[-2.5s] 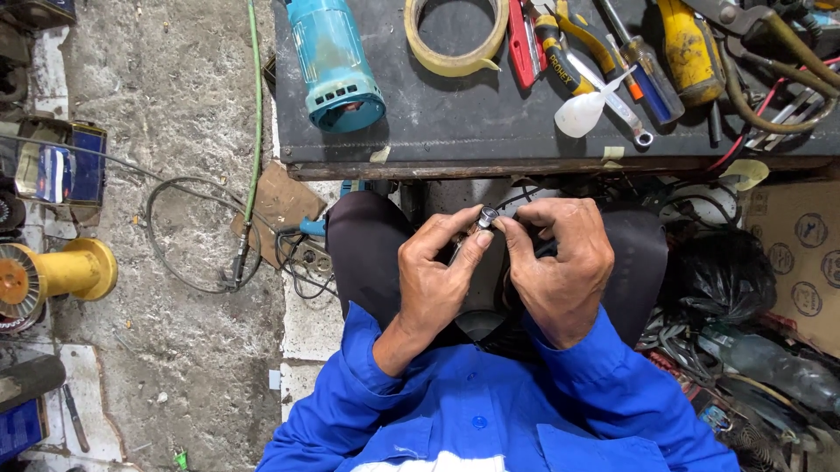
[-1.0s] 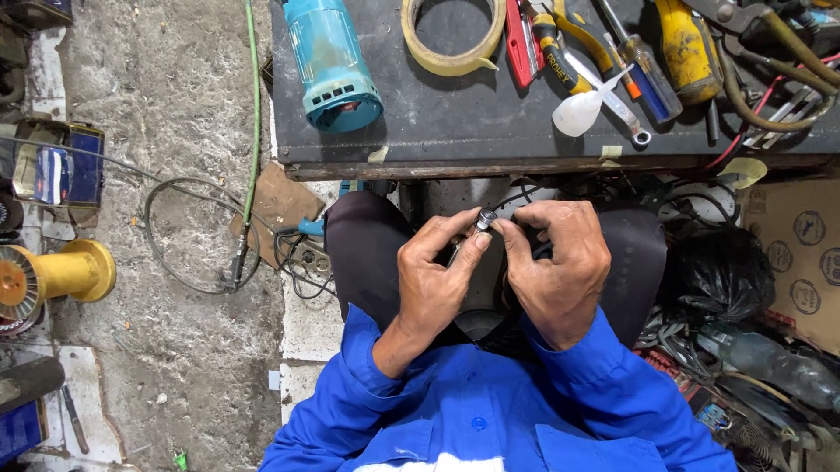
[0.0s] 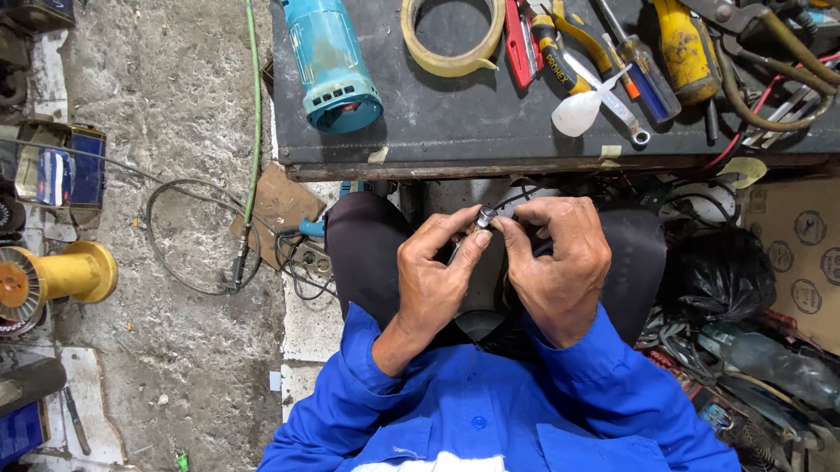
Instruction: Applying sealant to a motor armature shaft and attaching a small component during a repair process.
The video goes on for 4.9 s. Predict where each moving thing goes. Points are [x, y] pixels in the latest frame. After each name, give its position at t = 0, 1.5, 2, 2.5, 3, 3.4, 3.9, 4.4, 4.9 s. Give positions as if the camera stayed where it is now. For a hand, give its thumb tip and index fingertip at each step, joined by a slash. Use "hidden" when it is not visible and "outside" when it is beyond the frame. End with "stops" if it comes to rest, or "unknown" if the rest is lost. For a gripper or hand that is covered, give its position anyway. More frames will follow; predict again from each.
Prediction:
motor armature with white fan: [469, 243] [468, 244] [468, 244] [468, 245] [469, 243] [469, 244] [470, 245] [477, 252] [485, 272]
right hand: [500, 211]/[518, 211] [499, 214]/[517, 214] [501, 214]/[518, 214] [500, 215]/[517, 215] [500, 212]/[517, 212] [500, 214]/[517, 214] [501, 214]/[518, 215] [500, 214]/[519, 218] [510, 217]/[510, 236]

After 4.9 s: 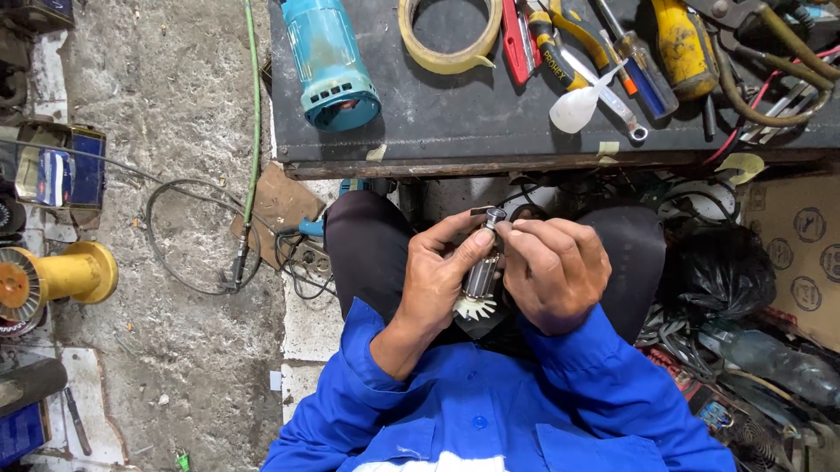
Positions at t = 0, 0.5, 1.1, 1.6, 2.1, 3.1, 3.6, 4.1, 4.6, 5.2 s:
motor armature with white fan: [483, 269] [483, 269] [486, 258] [483, 271] [484, 271] [486, 279] [496, 287] stops
white glue bottle with nozzle: [577, 108] [577, 108] [577, 108] [577, 108] [582, 100] [599, 163] [598, 197] [578, 205] stops
small black strip: [482, 210] [482, 211] [497, 210] [510, 210] [500, 212] [508, 222] [526, 235] stops
left hand: [491, 233]/[487, 212] [490, 233]/[490, 212] [500, 240]/[489, 208] [498, 242]/[495, 216] [491, 236]/[495, 224] [495, 239]/[512, 240] [519, 267]/[522, 253] stops
right hand: [508, 214]/[508, 233] [539, 203]/[555, 206] [541, 193]/[560, 189] [549, 122]/[604, 81] [527, 105]/[586, 82] [589, 153]/[615, 136] [626, 166]/[608, 175] [612, 191]/[587, 186] [604, 183]/[586, 187] [599, 185]/[584, 189]

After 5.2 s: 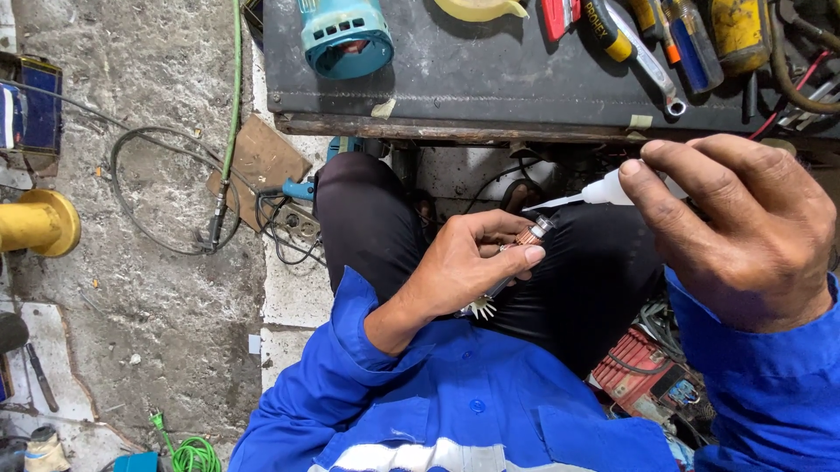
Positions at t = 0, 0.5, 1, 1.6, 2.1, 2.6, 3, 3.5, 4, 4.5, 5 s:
motor armature with white fan: [509, 273] [509, 273] [510, 273] [509, 272] [509, 273] [509, 272] [509, 272] [509, 270] [491, 238] [491, 236] [478, 240]
white glue bottle with nozzle: [609, 189] [609, 189] [609, 189] [611, 191] [619, 190] [614, 192] [615, 194] [637, 184] [699, 113] [681, 93] [618, 65]
small black strip: [546, 222] [546, 221] [548, 222] [546, 220] [546, 219] [542, 218] [533, 214] [531, 214] [511, 200] [490, 185] [470, 171]
left hand: [538, 252]/[539, 238] [537, 251]/[538, 238] [538, 252]/[539, 238] [539, 251]/[539, 236] [539, 252]/[538, 237] [538, 253]/[537, 240] [538, 252]/[535, 237] [537, 250]/[535, 234] [525, 238]/[517, 211] [510, 217]/[511, 204] [476, 189]/[511, 195]
right hand: [645, 165]/[625, 168] [648, 166]/[624, 169] [643, 166]/[624, 170] [648, 165]/[628, 171] [660, 166]/[637, 171] [650, 172]/[631, 175] [651, 178]/[631, 177] [678, 164]/[657, 156] [665, 103]/[703, 88] [637, 98]/[677, 76] [578, 73]/[625, 66]

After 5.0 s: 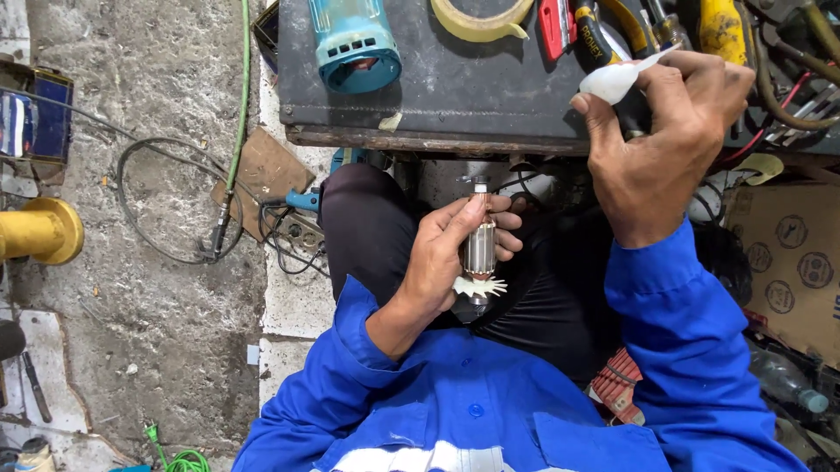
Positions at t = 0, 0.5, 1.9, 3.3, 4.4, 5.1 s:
motor armature with white fan: [480, 246] [485, 248] [473, 216] [541, 231] [540, 237] [536, 239]
small black strip: [472, 180] [475, 182] [435, 160] [483, 192] [484, 197] [491, 192]
left hand: [479, 196]/[512, 203] [486, 201]/[516, 201] [450, 181]/[481, 169] [482, 192]/[501, 170] [484, 194]/[500, 178] [484, 195]/[499, 178]
right hand: [575, 88]/[620, 82] [572, 93]/[622, 76] [464, 267]/[496, 221] [529, 246]/[544, 213] [526, 250]/[545, 214] [522, 251]/[546, 217]

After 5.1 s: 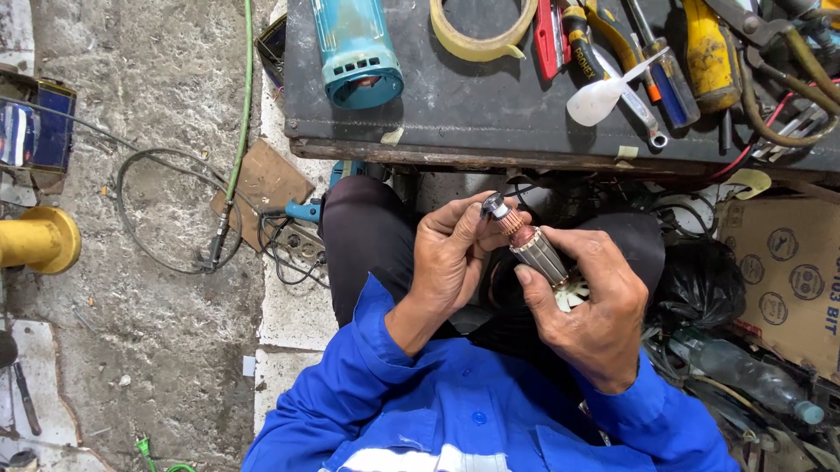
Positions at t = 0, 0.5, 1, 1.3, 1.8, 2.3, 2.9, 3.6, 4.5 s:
motor armature with white fan: [533, 250] [529, 251] [527, 251] [526, 250] [525, 251] [524, 251] [520, 252] [515, 252] [508, 250]
right hand: [519, 263]/[542, 229] [516, 259]/[545, 230] [511, 258]/[541, 231] [511, 258]/[542, 231] [512, 256]/[542, 230] [513, 255]/[540, 234] [515, 258]/[536, 239] [516, 257]/[530, 241] [508, 255]/[524, 239]

